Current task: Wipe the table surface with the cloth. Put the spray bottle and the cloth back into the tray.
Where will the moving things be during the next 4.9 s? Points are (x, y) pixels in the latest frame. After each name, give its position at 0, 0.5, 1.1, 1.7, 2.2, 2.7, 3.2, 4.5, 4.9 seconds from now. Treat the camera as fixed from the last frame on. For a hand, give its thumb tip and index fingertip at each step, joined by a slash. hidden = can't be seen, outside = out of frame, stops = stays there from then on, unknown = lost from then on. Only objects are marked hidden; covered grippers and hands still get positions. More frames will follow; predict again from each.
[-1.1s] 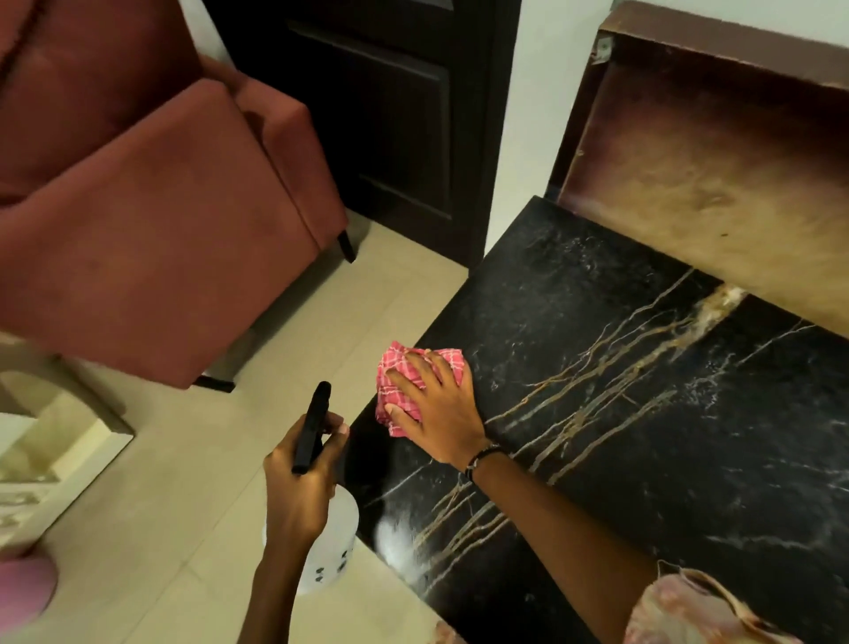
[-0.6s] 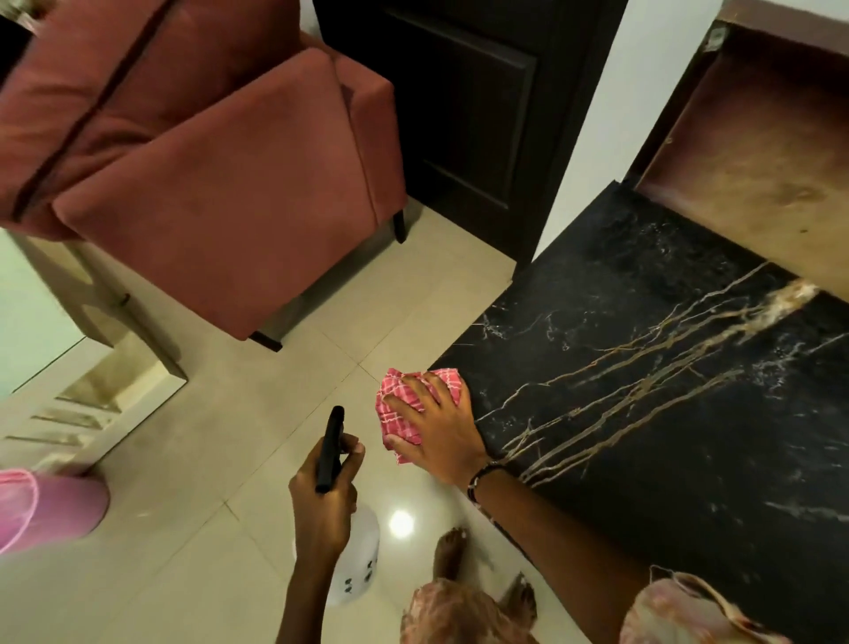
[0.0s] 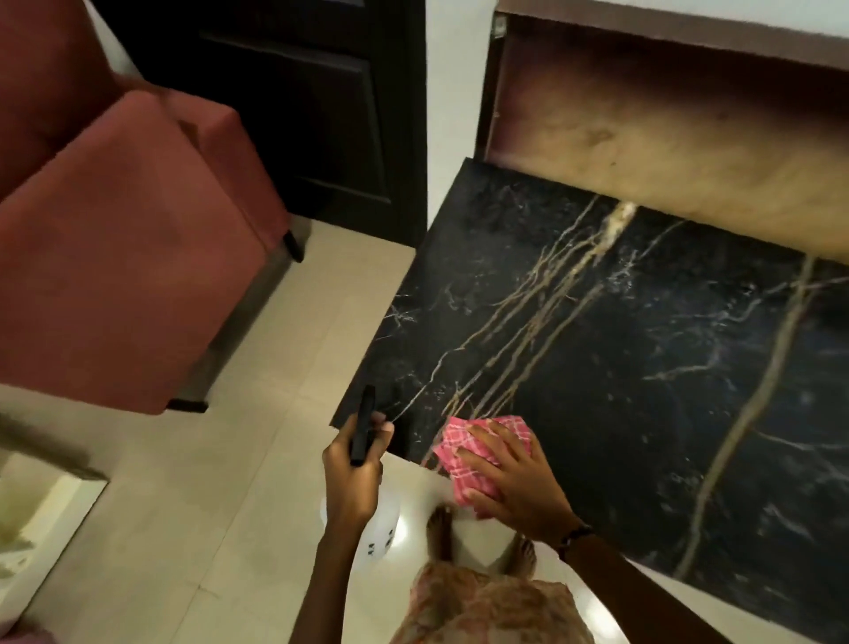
pink checked cloth: (483, 454) (517, 368) (481, 394) (491, 396) (494, 411) stops
white spray bottle with black trigger: (369, 498) (420, 403) (421, 376) (408, 389) (407, 386) (543, 370) outside outside outside
left hand: (389, 428)/(390, 422) (446, 348)/(448, 340) (438, 333)/(430, 324) (425, 403)/(390, 361) (424, 385)/(407, 356) (576, 384)/(560, 347) outside outside outside
right hand: (465, 495)/(461, 451) (493, 381)/(505, 354) (451, 410)/(464, 387) (440, 401)/(451, 353) (395, 397)/(406, 356) (526, 391)/(536, 341) outside outside outside

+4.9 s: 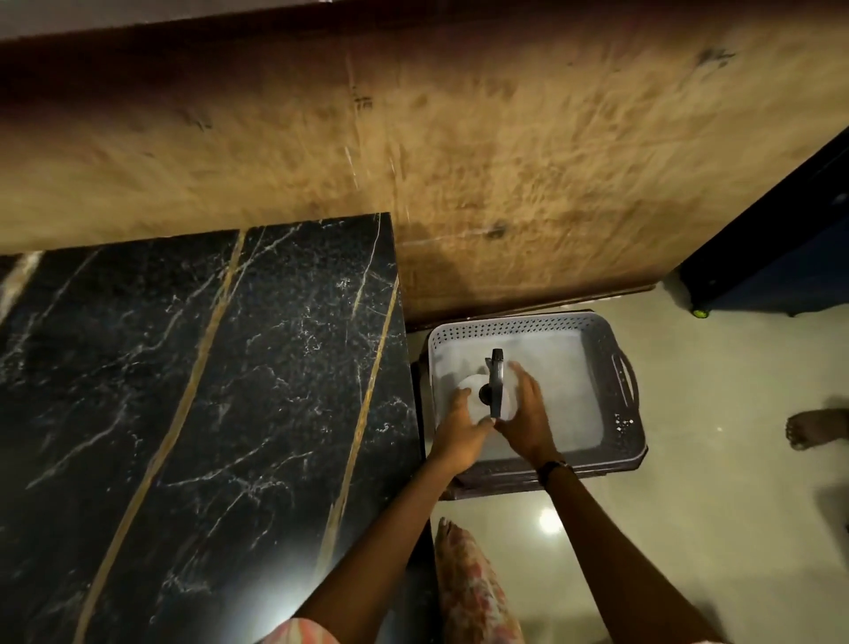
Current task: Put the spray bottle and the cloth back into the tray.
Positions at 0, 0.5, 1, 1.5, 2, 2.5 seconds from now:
pink checked cloth: outside outside outside outside outside (389, 420)
left hand: (493, 416)/(472, 387) (217, 432)/(218, 405) outside outside outside (343, 421)/(351, 411)
right hand: (485, 410)/(511, 373) (244, 418)/(230, 376) outside outside outside (388, 418)/(414, 389)

